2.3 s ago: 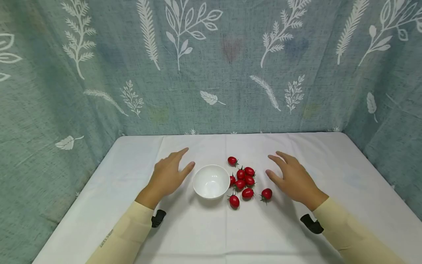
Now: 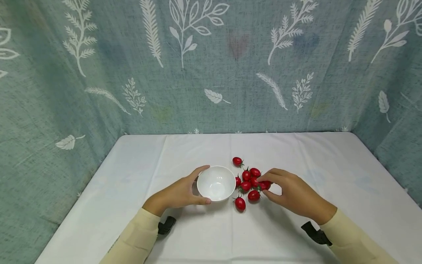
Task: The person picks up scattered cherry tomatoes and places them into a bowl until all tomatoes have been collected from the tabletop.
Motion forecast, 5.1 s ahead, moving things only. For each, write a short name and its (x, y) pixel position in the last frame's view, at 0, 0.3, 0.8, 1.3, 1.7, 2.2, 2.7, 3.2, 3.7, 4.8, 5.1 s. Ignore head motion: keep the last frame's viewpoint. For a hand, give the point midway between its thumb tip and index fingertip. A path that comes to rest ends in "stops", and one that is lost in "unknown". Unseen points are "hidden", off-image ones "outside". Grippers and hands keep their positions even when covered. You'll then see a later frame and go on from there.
red cherry tomato: (264, 186) (256, 181) (240, 178) (230, 178) (228, 178) (225, 181) (222, 183) (222, 184) (221, 185) stops
right hand: (253, 188) (244, 183) (228, 181) (219, 181) (217, 180) (214, 182) (213, 184) (212, 185) (213, 186) (230, 190) (232, 197)

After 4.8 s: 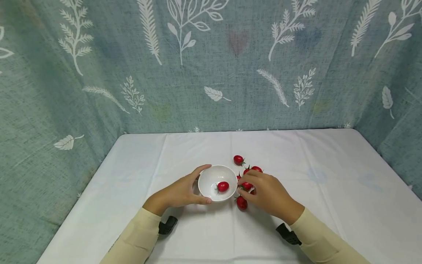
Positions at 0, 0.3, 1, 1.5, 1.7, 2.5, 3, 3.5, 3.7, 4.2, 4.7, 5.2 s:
red cherry tomato: (242, 203) (242, 203) (242, 202) (243, 202) (243, 202) (245, 199) (247, 192) (247, 189) (247, 188) (239, 183) (227, 178) (225, 178)
right hand: (231, 189) (232, 196) (232, 203) (232, 203) (232, 204) (234, 200) (236, 194) (237, 192) (237, 190) (230, 184) (218, 180) (216, 180)

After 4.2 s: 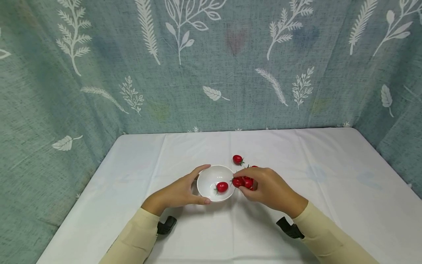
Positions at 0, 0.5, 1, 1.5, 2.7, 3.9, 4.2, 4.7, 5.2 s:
red cherry tomato: (238, 182) (226, 178) (224, 178) (222, 180) (220, 183) stops
right hand: (229, 184) (217, 180) (215, 180) (213, 181) (215, 180) (241, 173) (244, 171) (247, 172) (249, 172)

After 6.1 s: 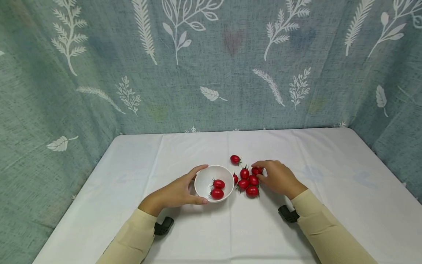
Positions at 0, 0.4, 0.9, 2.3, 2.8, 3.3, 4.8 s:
red cherry tomato: (257, 171) (255, 168) (248, 166) (220, 183) (219, 183) (219, 185) (220, 188)
right hand: (247, 172) (245, 170) (238, 169) (212, 185) (210, 185) (209, 186) (240, 172)

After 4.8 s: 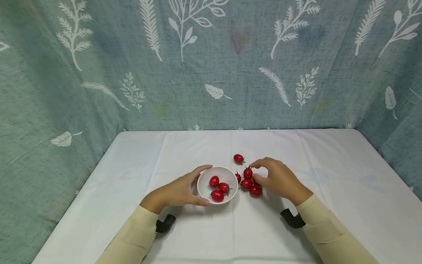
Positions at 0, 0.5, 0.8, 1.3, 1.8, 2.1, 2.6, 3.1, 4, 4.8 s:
red cherry tomato: (256, 181) (256, 181) (257, 178) (257, 178) (257, 176) (255, 176) (251, 175) (242, 174) (221, 184) (217, 185)
right hand: (244, 172) (248, 177) (248, 179) (247, 180) (246, 178) (245, 178) (240, 176) (231, 175) (211, 184) (209, 184)

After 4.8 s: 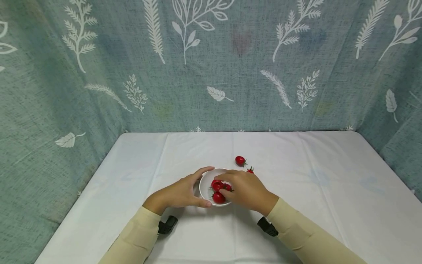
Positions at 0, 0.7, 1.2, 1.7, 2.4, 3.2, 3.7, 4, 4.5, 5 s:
right hand: (211, 185) (231, 173) (229, 177) (230, 184) (233, 187) (231, 187) (232, 183) (232, 180) (230, 176) (225, 179)

